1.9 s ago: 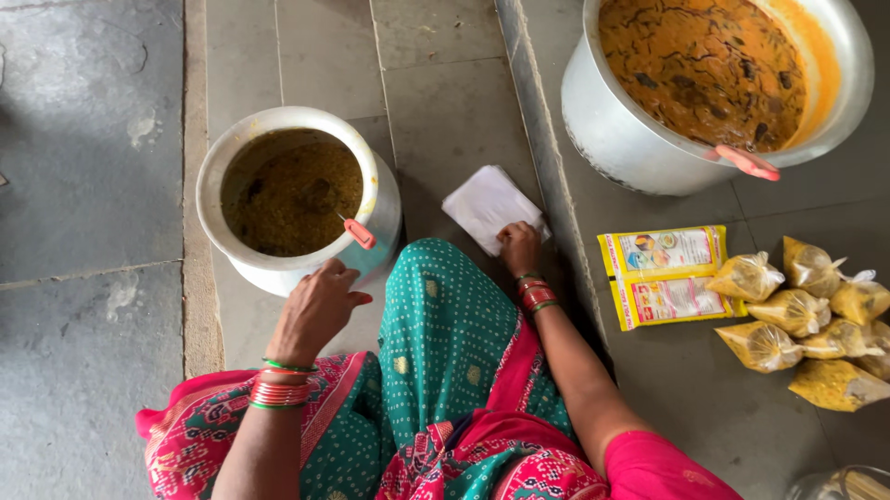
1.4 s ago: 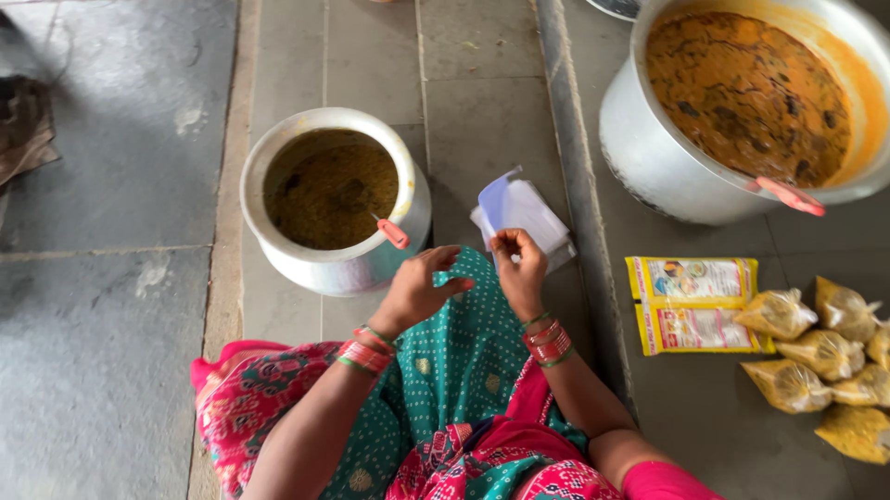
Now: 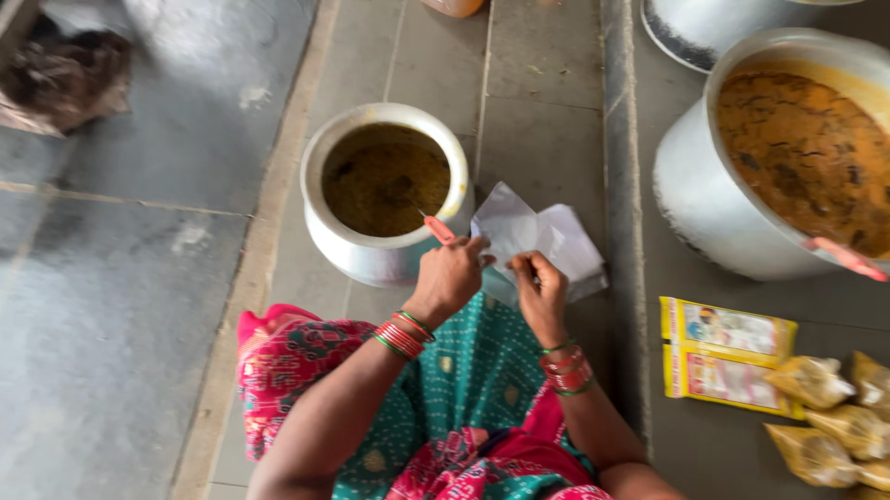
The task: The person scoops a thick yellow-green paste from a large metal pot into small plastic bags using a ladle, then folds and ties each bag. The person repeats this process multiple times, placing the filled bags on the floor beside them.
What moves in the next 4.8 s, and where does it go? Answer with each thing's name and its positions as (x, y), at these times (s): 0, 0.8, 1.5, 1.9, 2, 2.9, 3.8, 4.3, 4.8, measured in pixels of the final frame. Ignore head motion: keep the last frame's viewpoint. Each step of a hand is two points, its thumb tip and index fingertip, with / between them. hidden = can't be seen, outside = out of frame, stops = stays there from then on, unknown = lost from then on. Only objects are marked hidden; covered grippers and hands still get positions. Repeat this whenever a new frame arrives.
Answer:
small clear plastic bag: (506, 236) (511, 225) (523, 235) (504, 242) (507, 242) (341, 292) (139, 221) (267, 172) (293, 167)
metal ladle with pink handle: (430, 222) (430, 222) (430, 222) (430, 222) (430, 222) (430, 222) (430, 222) (425, 216) (407, 211)
left hand: (491, 259)/(485, 246) (484, 252)/(474, 244) (471, 235)/(474, 230) (467, 261)/(478, 253) (468, 269)/(482, 264) (301, 370)/(280, 332) (142, 231)/(94, 239) (266, 174)/(236, 179) (290, 168)/(258, 172)
right hand: (515, 257)/(511, 262) (537, 261)/(557, 251) (573, 268)/(571, 248) (537, 268)/(559, 251) (539, 265)/(556, 251) (507, 232)/(510, 218) (467, 197)/(475, 179) (435, 229)/(441, 212) (429, 213)/(430, 214)

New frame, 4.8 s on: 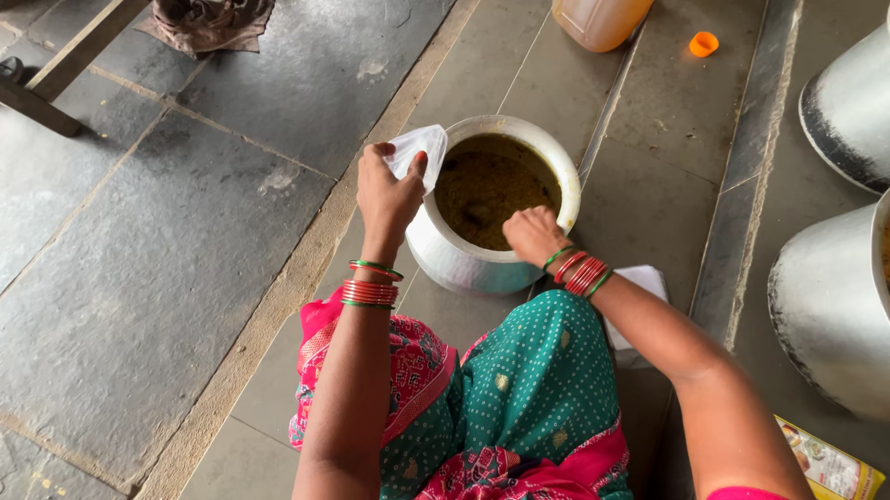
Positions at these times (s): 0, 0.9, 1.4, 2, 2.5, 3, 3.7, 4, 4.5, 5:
small clear plastic bag: (419, 154) (455, 155) (489, 188) (488, 175) (485, 160) (487, 159) (490, 164) (499, 165) (509, 174) (522, 196)
metal ladle with pink handle: (512, 229) (565, 250) (637, 230) (602, 234) (610, 239) (610, 228) (557, 234) (588, 265) stops
left hand: (419, 155)/(387, 149) (447, 140)/(421, 143) (491, 200)/(478, 171) (516, 188)/(481, 147) (507, 173)/(467, 135) (508, 173)/(471, 139) (498, 179)/(467, 147) (503, 181)/(477, 149) (512, 188)/(487, 154) (521, 209)/(508, 167)
right hand: (519, 234)/(519, 235) (605, 299)/(602, 298) (667, 293)/(662, 286) (627, 289)/(634, 275) (628, 291)/(627, 282) (625, 289)/(631, 276) (558, 241)/(563, 243) (557, 181)/(530, 190) (572, 159)/(550, 166) (555, 170)/(542, 182)

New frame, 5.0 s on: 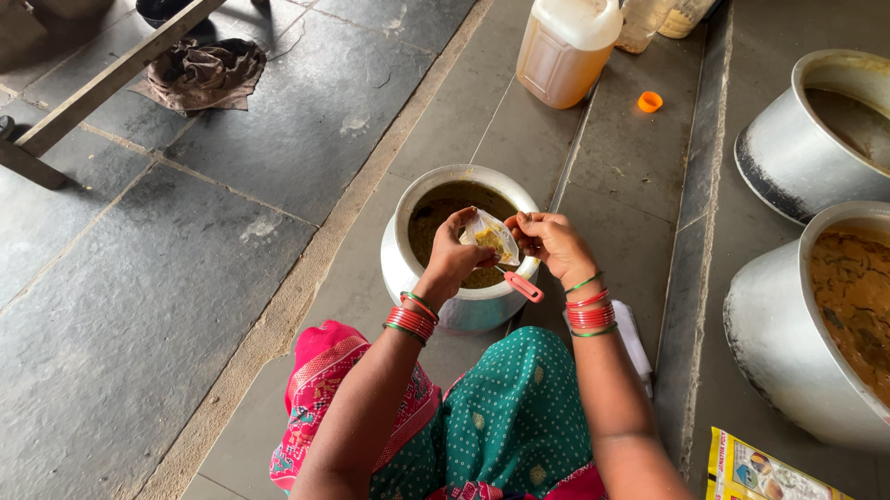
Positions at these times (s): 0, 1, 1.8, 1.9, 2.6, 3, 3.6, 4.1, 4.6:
small clear plastic bag: (491, 237) (494, 259) (542, 275) (540, 276) (493, 274) (474, 284) (476, 284) (484, 281) (474, 312)
left hand: (490, 249)/(477, 211) (454, 247)/(466, 228) (394, 323)/(432, 282) (420, 327)/(432, 301) (454, 274)/(454, 271) (425, 273)/(430, 258) (453, 280)/(453, 261) (461, 263)/(469, 262) (443, 314)/(445, 317)
right hand: (519, 213)/(509, 224) (531, 241)/(529, 230) (579, 247)/(580, 242) (577, 247)/(577, 241) (530, 250)/(531, 245) (503, 257)/(508, 259) (515, 255)/(519, 259) (505, 283)/(512, 246) (515, 310)/(496, 310)

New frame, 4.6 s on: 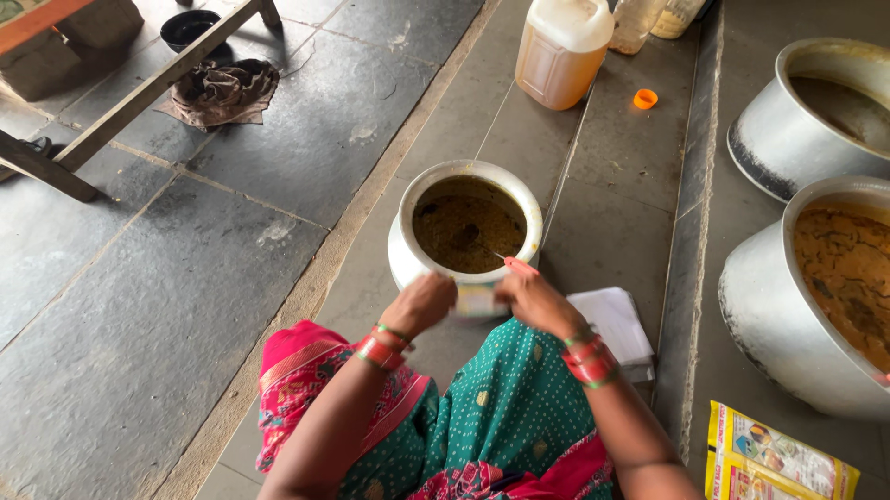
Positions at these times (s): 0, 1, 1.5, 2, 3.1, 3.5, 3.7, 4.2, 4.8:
small clear plastic bag: (477, 297) (483, 300) (483, 306) (491, 268) (491, 276) (475, 316) (488, 314) (487, 319) (496, 306)
left hand: (448, 301)/(449, 304) (445, 262)/(453, 261) (467, 303)/(466, 306) (476, 263)/(489, 249) (475, 281)/(481, 286) (486, 281)/(490, 283) (490, 289)/(493, 287) (491, 300)/(489, 294) (482, 307)/(489, 284)
right hand: (515, 293)/(497, 294) (517, 261)/(504, 263) (510, 277)/(503, 273) (509, 265)/(513, 238) (508, 275)/(503, 266) (502, 301)/(481, 299) (505, 277)/(494, 279) stops

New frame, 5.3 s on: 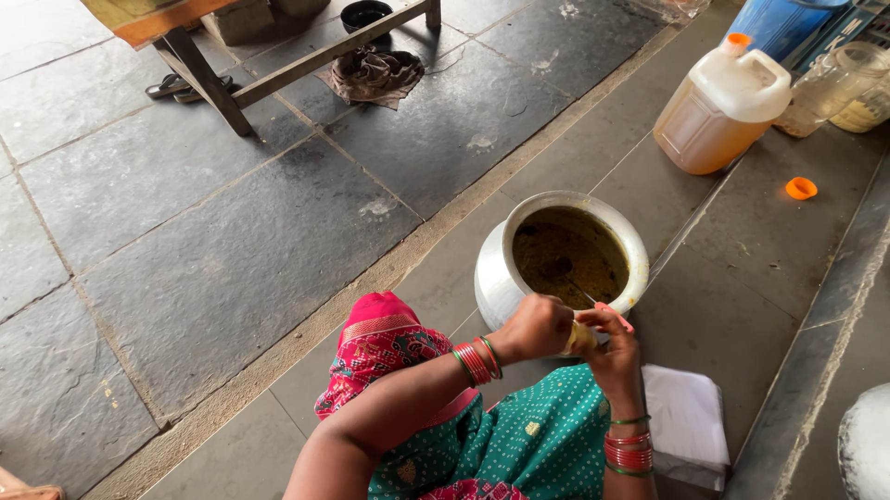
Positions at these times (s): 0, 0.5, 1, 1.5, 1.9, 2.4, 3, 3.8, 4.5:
small clear plastic bag: (578, 337) (562, 335) (586, 327) (566, 323) (569, 365) (581, 351) (583, 345) (564, 351) (677, 429)
left hand: (568, 328)/(566, 325) (561, 317)/(561, 318) (567, 351)/(576, 335) (560, 313)/(564, 323) (579, 349)/(583, 342) (570, 364)/(579, 344) (568, 343)/(565, 340) (547, 330)/(562, 329) (591, 374)/(601, 371)
right hand: (574, 333)/(582, 312) (568, 338)/(574, 321) (610, 330)/(607, 326) (593, 339)/(584, 327) (597, 337)/(592, 336) (600, 335)/(593, 336) (594, 333)/(591, 322) (581, 343)/(578, 340) (666, 436)/(667, 430)

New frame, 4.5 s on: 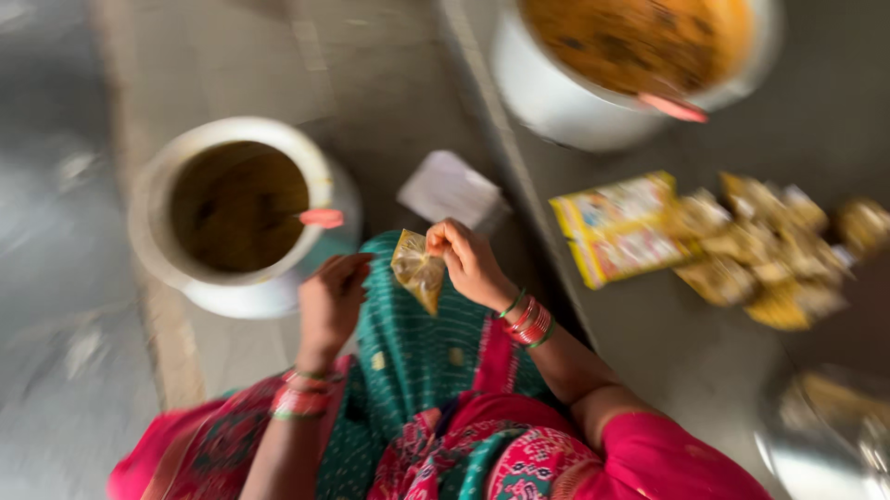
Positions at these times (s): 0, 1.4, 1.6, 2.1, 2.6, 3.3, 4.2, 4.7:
small clear plastic bag: (417, 269) (818, 236) (818, 236) (818, 236) (818, 236) (818, 236) (818, 236) hidden
small clear plastic bag: hidden (449, 191) (449, 191) (449, 191) (451, 192) (450, 196) (428, 256) (434, 277)
left hand: (365, 270)/(368, 258) (364, 285)/(358, 264) (368, 284)/(360, 265) (373, 286)/(364, 271) (372, 288)/(365, 274) (383, 283)/(375, 264) (397, 261)/(385, 229) (389, 253)/(395, 239)
right hand: (442, 244)/(437, 242) (453, 217)/(451, 209) (456, 206)/(452, 204) (457, 210)/(464, 199) (477, 193)/(475, 199) (488, 184)/(485, 187) (421, 246)/(419, 233) (424, 247)/(421, 227)

